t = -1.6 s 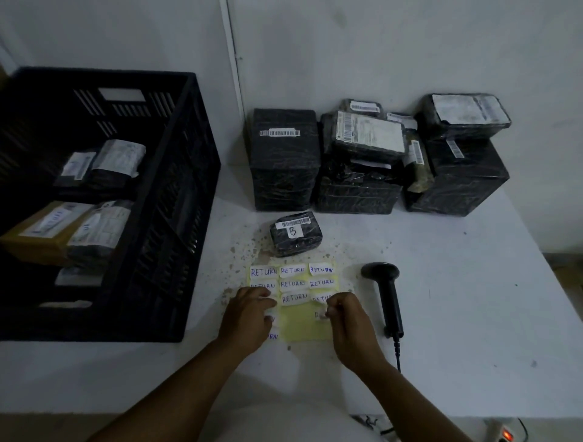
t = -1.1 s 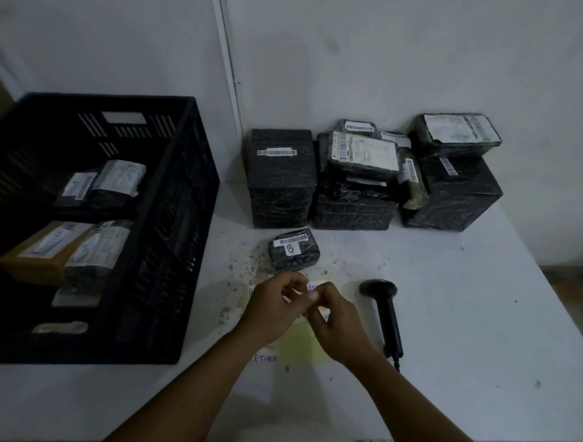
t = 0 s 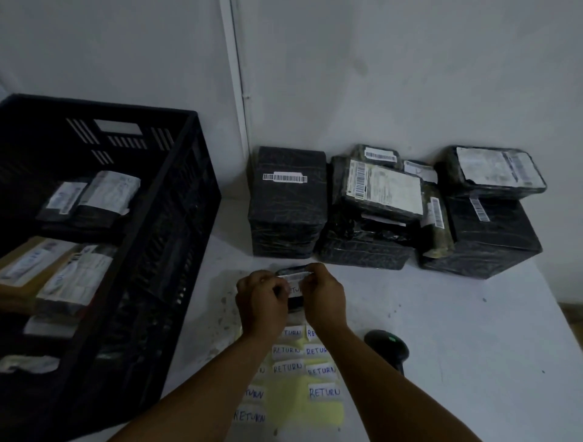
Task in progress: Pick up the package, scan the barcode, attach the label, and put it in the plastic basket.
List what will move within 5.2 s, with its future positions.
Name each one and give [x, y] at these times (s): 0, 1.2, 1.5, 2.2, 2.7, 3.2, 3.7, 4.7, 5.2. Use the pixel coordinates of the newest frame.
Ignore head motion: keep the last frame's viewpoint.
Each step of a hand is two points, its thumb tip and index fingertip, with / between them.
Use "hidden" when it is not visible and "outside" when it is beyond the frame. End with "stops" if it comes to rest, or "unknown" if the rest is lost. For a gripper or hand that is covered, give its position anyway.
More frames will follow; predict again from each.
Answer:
small black wrapped package: [294, 285] [293, 291] [295, 296] [205, 246] [63, 211] [147, 247] [152, 268] hidden hidden
large black wrapped box: [289, 200] [289, 200] [289, 200] [289, 200] [289, 200] [289, 200] [289, 200] [285, 201] [282, 217]
white RETURN sticker: [295, 287] [295, 294] [296, 299] [208, 253] [58, 215] [145, 246] [152, 272] hidden hidden
left hand: [283, 290]/[288, 290] [285, 290]/[277, 277] [280, 291]/[278, 285] [180, 246]/[173, 234] [27, 212]/[20, 212] [129, 248]/[117, 258] [130, 273]/[119, 265] [262, 204]/[255, 210] [262, 232]/[254, 229]
right hand: [309, 278]/[303, 273] [306, 280]/[310, 287] [315, 286]/[310, 296] [239, 226]/[234, 221] [90, 206]/[102, 194] [106, 206]/[97, 196] [109, 207]/[103, 200] [310, 226]/[323, 213] [309, 247]/[324, 231]

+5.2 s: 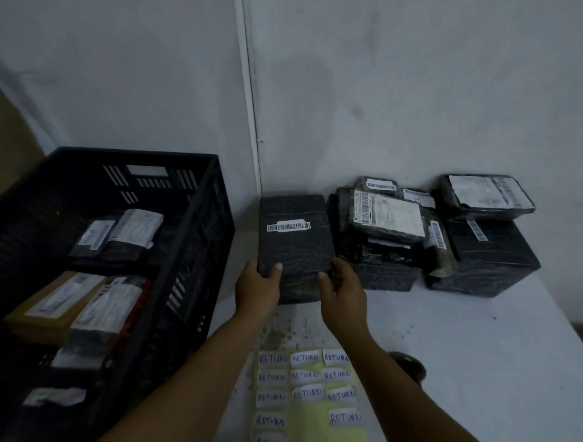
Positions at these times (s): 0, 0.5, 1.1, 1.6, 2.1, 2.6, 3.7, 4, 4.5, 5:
large black wrapped box: [295, 246] [295, 260] [297, 266] [298, 268] [297, 271] [297, 271] [297, 275] [297, 273] [289, 281] [291, 282]
black handheld barcode scanner: [408, 367] [408, 367] [395, 381] [373, 373] [373, 386] [385, 405] outside [417, 396] [414, 378] [409, 378]
left hand: [278, 261]/[270, 258] [278, 295]/[265, 285] [281, 312]/[271, 297] [282, 321]/[266, 304] [282, 325]/[268, 306] [282, 326]/[269, 308] [283, 332]/[271, 315] [282, 329]/[272, 312] [269, 306]/[264, 302] [271, 313]/[263, 303]
right hand: [324, 273]/[336, 258] [377, 351]/[407, 334] [378, 393]/[386, 403] [341, 371]/[348, 378] [339, 383]/[344, 388] [349, 403]/[357, 414] [370, 420]/[379, 434] [382, 385]/[394, 375] [400, 377]/[410, 381] [394, 374]/[415, 377]

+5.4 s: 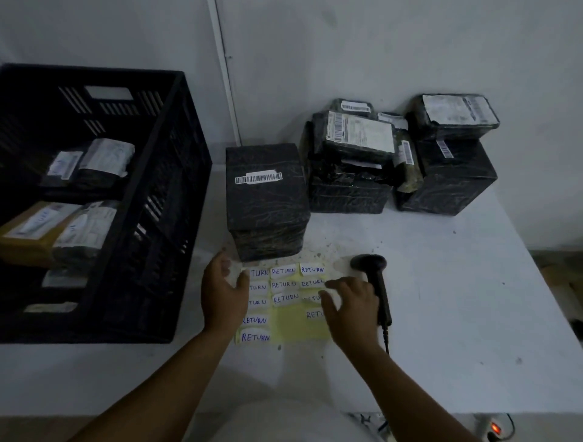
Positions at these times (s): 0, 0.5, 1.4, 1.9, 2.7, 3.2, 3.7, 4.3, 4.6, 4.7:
large black wrapped box: [267, 199] [267, 199] [267, 199] [267, 199] [267, 199] [267, 198] [266, 199] [245, 89] outside outside
white RETURN sticker: [285, 298] [293, 296] [307, 293] [304, 258] [261, 196] [266, 195] [264, 198] [236, 101] outside outside
left hand: [246, 270]/[229, 254] [261, 307]/[260, 287] [260, 308]/[261, 289] [261, 265]/[264, 255] [258, 192]/[257, 188] [253, 186]/[241, 183] [252, 200]/[245, 194] [208, 103]/[201, 82] outside outside
right hand: [323, 294]/[330, 285] [277, 297]/[272, 286] [308, 293]/[305, 292] [308, 260]/[306, 256] [266, 186]/[269, 161] [279, 184]/[302, 172] [283, 186]/[298, 194] [280, 99]/[294, 89] outside outside

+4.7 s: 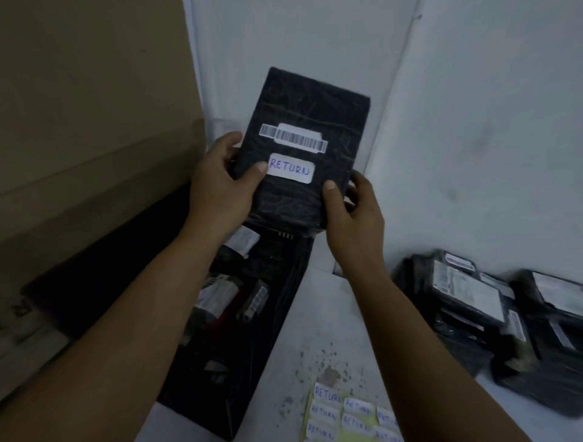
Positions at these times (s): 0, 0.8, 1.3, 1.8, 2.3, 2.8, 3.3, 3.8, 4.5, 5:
large black wrapped box: [302, 152] [251, 220] [269, 222] [260, 227] stops
flat package with white shipping label: [467, 293] [467, 293] [467, 293] [467, 293] [467, 293] [460, 286] [441, 289] [363, 351] [346, 353] [345, 352]
black handheld barcode scanner: outside outside outside outside outside outside outside outside [405, 408] [406, 411]
white RETURN sticker: [291, 168] [242, 231] [259, 228] [260, 224] stops
left hand: [263, 161]/[245, 132] [226, 230]/[218, 210] [245, 221]/[240, 204] [260, 218]/[260, 207] [374, 273]/[377, 274] [449, 275]/[422, 286] [419, 276]/[412, 273] [347, 331]/[341, 314] [330, 331]/[326, 309] [326, 327]/[326, 311]
right hand: [333, 180]/[349, 167] [260, 232]/[282, 208] [274, 238]/[288, 234] [300, 242]/[308, 240] [446, 354]/[440, 355] [476, 390]/[477, 384] [460, 430]/[485, 431] outside [385, 421]/[391, 432] [385, 430]/outside

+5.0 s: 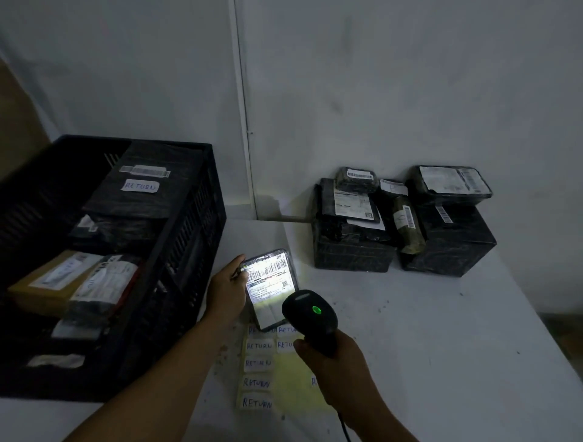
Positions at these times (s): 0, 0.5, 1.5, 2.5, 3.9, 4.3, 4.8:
black handheld barcode scanner: [313, 322] [315, 322] [339, 312] [372, 328] stops
white RETURN sticker: [315, 381] [315, 381] [315, 381] [315, 381] [342, 368] [343, 337] [293, 315]
left hand: [245, 271]/[244, 256] [242, 268]/[244, 254] [246, 267]/[252, 251] [239, 283]/[233, 277] [302, 385]/[302, 355] [298, 379]/[298, 358] [288, 310]/[287, 304]
right hand: [299, 343]/[310, 354] [302, 344]/[315, 355] [324, 329]/[335, 328] [363, 334]/[392, 328] [346, 369]/[343, 368] [342, 344]/[348, 342] [303, 309]/[292, 285]

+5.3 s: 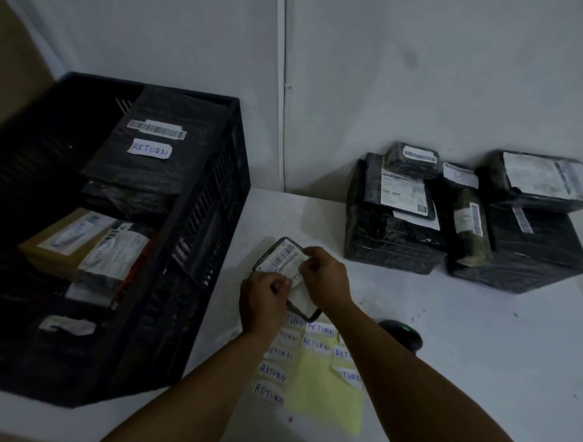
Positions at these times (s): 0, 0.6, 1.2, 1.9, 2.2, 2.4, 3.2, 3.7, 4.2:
flat package with white shipping label: [289, 277] [292, 274] [302, 269] [154, 184] outside outside [91, 154] [42, 149] [42, 149]
white RETURN sticker: [291, 276] [291, 272] [301, 265] [165, 174] outside outside [105, 153] hidden hidden
left hand: [287, 280]/[285, 283] [283, 271]/[266, 265] [288, 268]/[285, 260] [147, 202]/[124, 179] outside outside [87, 165]/[97, 169] [63, 128]/[73, 129] [255, 157]/[261, 156]
right hand: [304, 262]/[304, 249] [300, 255]/[310, 259] [325, 263]/[325, 257] [213, 198]/[224, 182] [130, 193]/[144, 173] [127, 200]/[141, 174] [117, 199]/[130, 167] [151, 176]/[154, 163] [346, 235]/[349, 226]

